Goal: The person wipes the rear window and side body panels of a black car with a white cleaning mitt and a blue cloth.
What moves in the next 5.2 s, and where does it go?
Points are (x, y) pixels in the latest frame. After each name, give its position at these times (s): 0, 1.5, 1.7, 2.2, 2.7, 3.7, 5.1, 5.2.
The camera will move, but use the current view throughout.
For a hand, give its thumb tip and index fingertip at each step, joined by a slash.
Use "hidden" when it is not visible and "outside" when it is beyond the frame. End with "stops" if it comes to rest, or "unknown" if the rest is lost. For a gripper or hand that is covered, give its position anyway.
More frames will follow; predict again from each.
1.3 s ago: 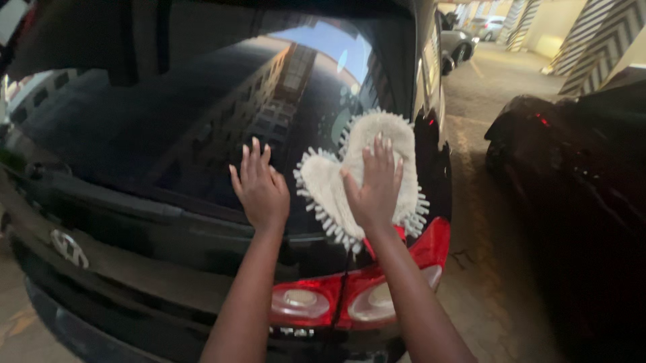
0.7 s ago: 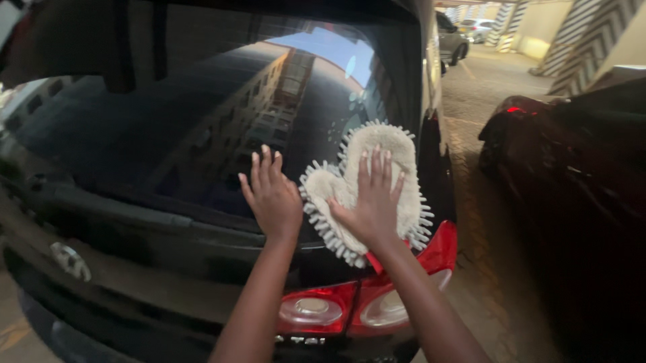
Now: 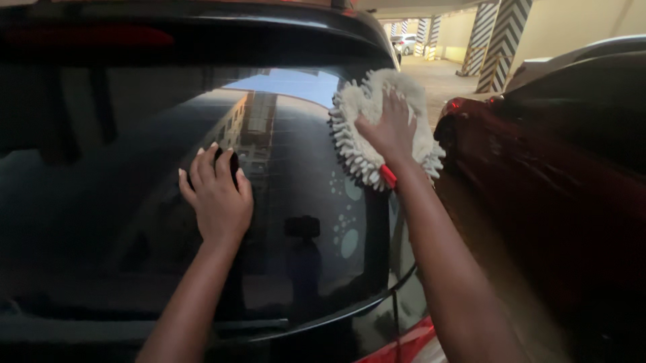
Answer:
white shaggy cleaning mitt with red cuff: (384, 129) (314, 151) (351, 115) (239, 180) (289, 92) (380, 105) (399, 183) (402, 168)
left hand: (240, 173)/(227, 155) (197, 190)/(175, 173) (210, 196)/(178, 176) (172, 190)/(146, 182) (189, 191)/(143, 176) (182, 159)/(144, 149) (352, 219)/(333, 191) (355, 221)/(339, 196)
right hand: (359, 120)/(388, 90) (290, 144)/(302, 112) (326, 106)/(343, 84) (224, 189)/(212, 156) (268, 83)/(278, 56) (363, 84)/(377, 81) (383, 174)/(399, 144) (391, 158)/(397, 133)

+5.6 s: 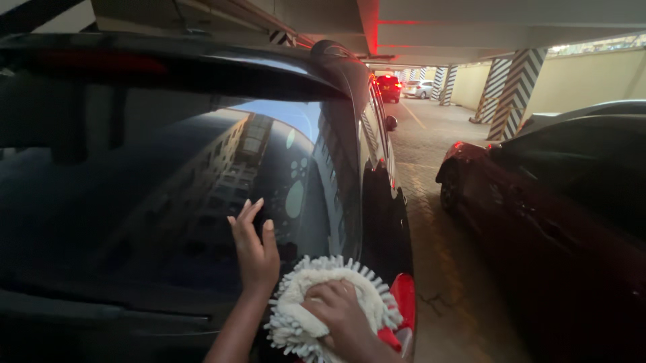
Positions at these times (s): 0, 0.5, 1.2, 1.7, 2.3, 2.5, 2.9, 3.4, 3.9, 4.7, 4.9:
white shaggy cleaning mitt with red cuff: (331, 308) (336, 123) (301, 141) (171, 240) (187, 255) (262, 252) (310, 266) (323, 217) (345, 234) (356, 241) (378, 226)
left hand: (272, 220)/(262, 202) (261, 210)/(246, 192) (179, 216)/(179, 209) (120, 252)/(112, 252) (107, 267)/(111, 262) (188, 257)/(190, 254) (277, 242)/(275, 233) (289, 235)/(269, 219) (303, 276)/(273, 264) (330, 255)/(305, 251) (329, 254)/(307, 252)
right hand: (310, 329)/(304, 300) (324, 119)/(324, 102) (277, 137)/(279, 117) (136, 265)/(115, 244) (153, 279)/(152, 238) (233, 263)/(245, 217) (284, 289)/(292, 243) (303, 224)/(320, 183) (341, 233)/(349, 202) (348, 245)/(350, 214) (356, 231)/(362, 204)

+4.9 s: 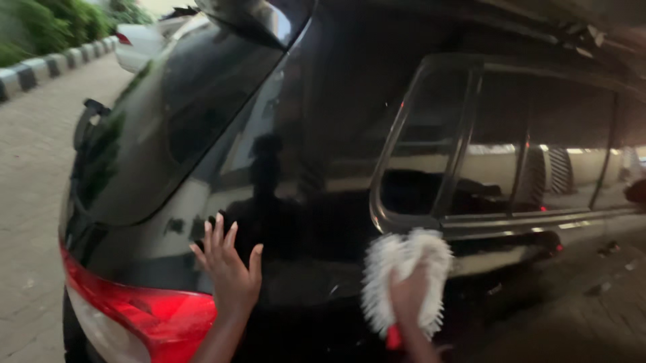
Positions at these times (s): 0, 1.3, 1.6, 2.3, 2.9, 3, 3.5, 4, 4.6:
white shaggy cleaning mitt with red cuff: (407, 284) (238, 244) (324, 77) (374, 238) (601, 335) (611, 345) outside outside outside
left hand: (259, 246)/(234, 225) (217, 248)/(188, 233) (209, 219)/(186, 201) (351, 207)/(340, 189) (540, 274)/(530, 271) (566, 287)/(542, 280) outside outside outside
right hand: (372, 268)/(405, 245) (218, 265)/(195, 228) (302, 83)/(321, 43) (377, 238)/(392, 210) (599, 334)/(579, 316) (621, 349)/(599, 331) outside outside outside

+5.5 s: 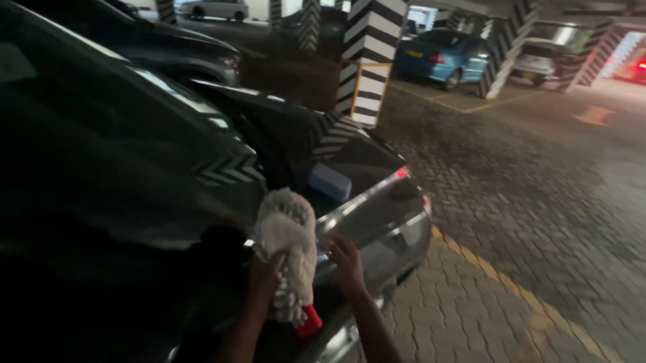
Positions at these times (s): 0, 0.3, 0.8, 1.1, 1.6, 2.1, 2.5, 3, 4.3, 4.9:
white shaggy cleaning mitt with red cuff: (287, 254) (277, 196) (239, 188) (213, 195) hidden hidden hidden hidden hidden hidden
blue microfiber sponge pad: (330, 182) (315, 195) (280, 186) (254, 176) (164, 249) outside outside hidden hidden hidden
left hand: (286, 257)/(281, 252) (282, 193)/(266, 183) (261, 177)/(241, 177) (235, 193)/(208, 180) (105, 285)/(91, 286) outside outside unknown
right hand: (334, 249)/(331, 242) (317, 206)/(321, 193) (279, 197)/(291, 169) (280, 160)/(253, 160) (203, 224)/(147, 237) outside outside unknown

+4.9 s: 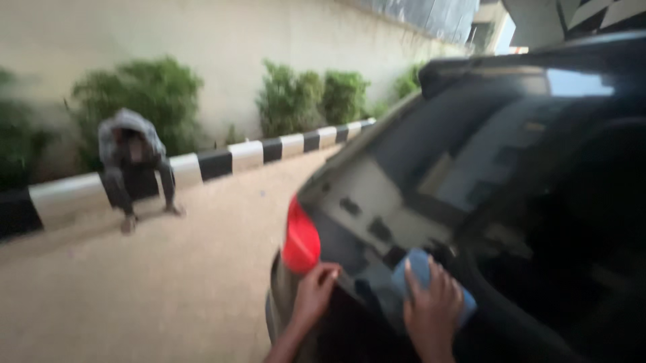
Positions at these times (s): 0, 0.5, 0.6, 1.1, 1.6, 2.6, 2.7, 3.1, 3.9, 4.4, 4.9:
blue microfiber sponge pad: (432, 287) (426, 191) (454, 174) (486, 198) (357, 237) (551, 126) (581, 118) (373, 178) (425, 98) outside (440, 70)
left hand: (333, 265)/(336, 263) (320, 210)/(327, 207) (314, 201)/(320, 198) (324, 208)/(326, 197) (327, 205)/(321, 188) (343, 189)/(340, 172) (348, 192)/(338, 172) (352, 177)/(348, 160) (380, 151)/(374, 137) (416, 121)/(405, 110) (416, 120)/(396, 105)
right hand: (408, 301)/(408, 259) (417, 205)/(409, 180) (437, 189)/(433, 165) (481, 206)/(498, 188) (345, 247)/(339, 238) (536, 137)/(557, 102) (553, 118)/(583, 82) (357, 188)/(353, 171) (419, 103)/(414, 83) outside (424, 75)/(420, 65)

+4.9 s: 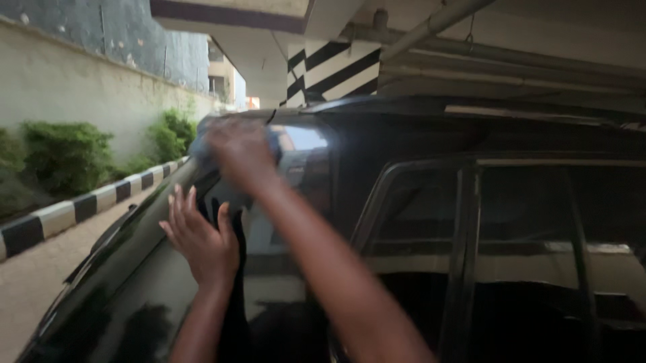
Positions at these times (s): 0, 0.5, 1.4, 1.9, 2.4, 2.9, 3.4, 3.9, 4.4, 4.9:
blue microfiber sponge pad: (235, 143) (415, 149) (400, 243) (470, 226) (405, 302) (414, 209) (477, 200) outside (371, 352) outside
left hand: (226, 206)/(191, 191) (227, 210)/(192, 195) (334, 309)/(324, 284) (346, 314)/(340, 291) (347, 311)/(335, 287) (350, 306)/(339, 284) (351, 302)/(339, 283) (355, 312)/(342, 289) (352, 339)/(331, 301) outside
right hand: (218, 149)/(209, 138) (418, 163)/(412, 136) (395, 256)/(400, 231) (462, 240)/(454, 212) (398, 318)/(389, 292) (406, 219)/(396, 195) (464, 208)/(455, 182) outside outside/(345, 343) outside

